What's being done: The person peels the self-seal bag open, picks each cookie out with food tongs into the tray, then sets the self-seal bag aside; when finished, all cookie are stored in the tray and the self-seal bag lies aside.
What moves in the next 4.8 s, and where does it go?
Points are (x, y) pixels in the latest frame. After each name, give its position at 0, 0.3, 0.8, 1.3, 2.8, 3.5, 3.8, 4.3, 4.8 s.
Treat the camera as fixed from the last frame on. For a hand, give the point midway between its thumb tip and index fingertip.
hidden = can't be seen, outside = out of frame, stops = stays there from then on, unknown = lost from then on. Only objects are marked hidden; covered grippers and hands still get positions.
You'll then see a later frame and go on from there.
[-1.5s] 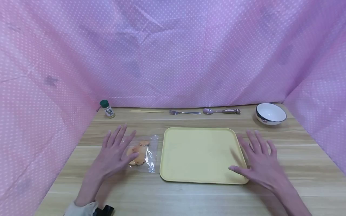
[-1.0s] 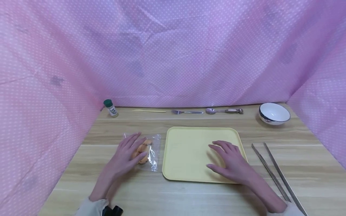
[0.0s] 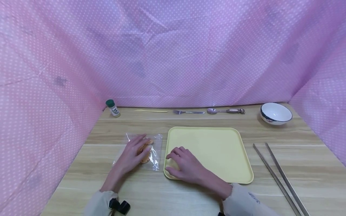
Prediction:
right hand: (165, 166) (159, 167) (156, 167) (154, 167) (155, 164) (158, 163) (160, 164) (161, 165) (162, 165)

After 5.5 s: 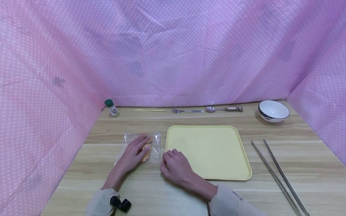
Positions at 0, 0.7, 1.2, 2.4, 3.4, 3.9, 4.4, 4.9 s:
right hand: (163, 165) (161, 165) (157, 163) (156, 156) (160, 157) (164, 157) (164, 157) (168, 155)

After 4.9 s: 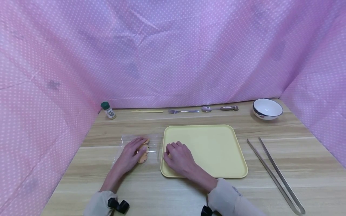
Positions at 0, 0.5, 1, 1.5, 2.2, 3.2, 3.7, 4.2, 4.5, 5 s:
right hand: (165, 155) (174, 153) (190, 152) (208, 150) (237, 148) (272, 163) (276, 169) (276, 172) (277, 171) (278, 169)

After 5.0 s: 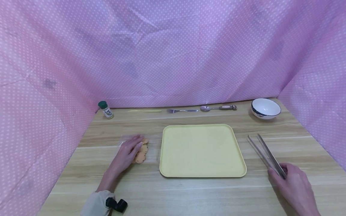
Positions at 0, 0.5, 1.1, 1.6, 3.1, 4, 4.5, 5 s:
metal food tongs: (274, 169) (267, 162) (244, 156) (224, 153) (190, 152) (185, 151) stops
right hand: (276, 168) (270, 163) (243, 156) (222, 155) (187, 154) (184, 153) stops

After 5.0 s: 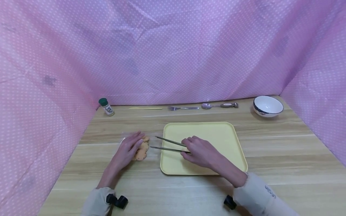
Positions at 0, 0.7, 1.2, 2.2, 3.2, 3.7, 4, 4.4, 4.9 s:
metal food tongs: (185, 149) (180, 148) (178, 146) (174, 145) (180, 147) (187, 148) (192, 149) (200, 149) (208, 146)
round golden cookie: (145, 139) (145, 139) (145, 139) (145, 138) (148, 139) (153, 140) (158, 139) (167, 138) (176, 133)
right hand: (183, 151) (176, 152) (173, 150) (169, 150) (177, 151) (182, 153) (187, 152) (196, 151) (204, 147)

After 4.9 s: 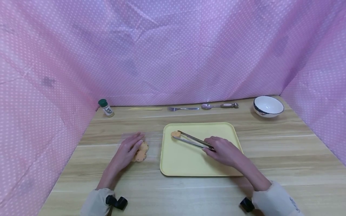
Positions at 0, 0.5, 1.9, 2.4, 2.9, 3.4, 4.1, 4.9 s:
metal food tongs: (208, 147) (210, 145) (208, 143) (200, 145) (194, 147) (185, 148) (182, 148) (178, 147)
right hand: (204, 148) (206, 146) (203, 144) (196, 147) (189, 148) (182, 151) (179, 150) (175, 150)

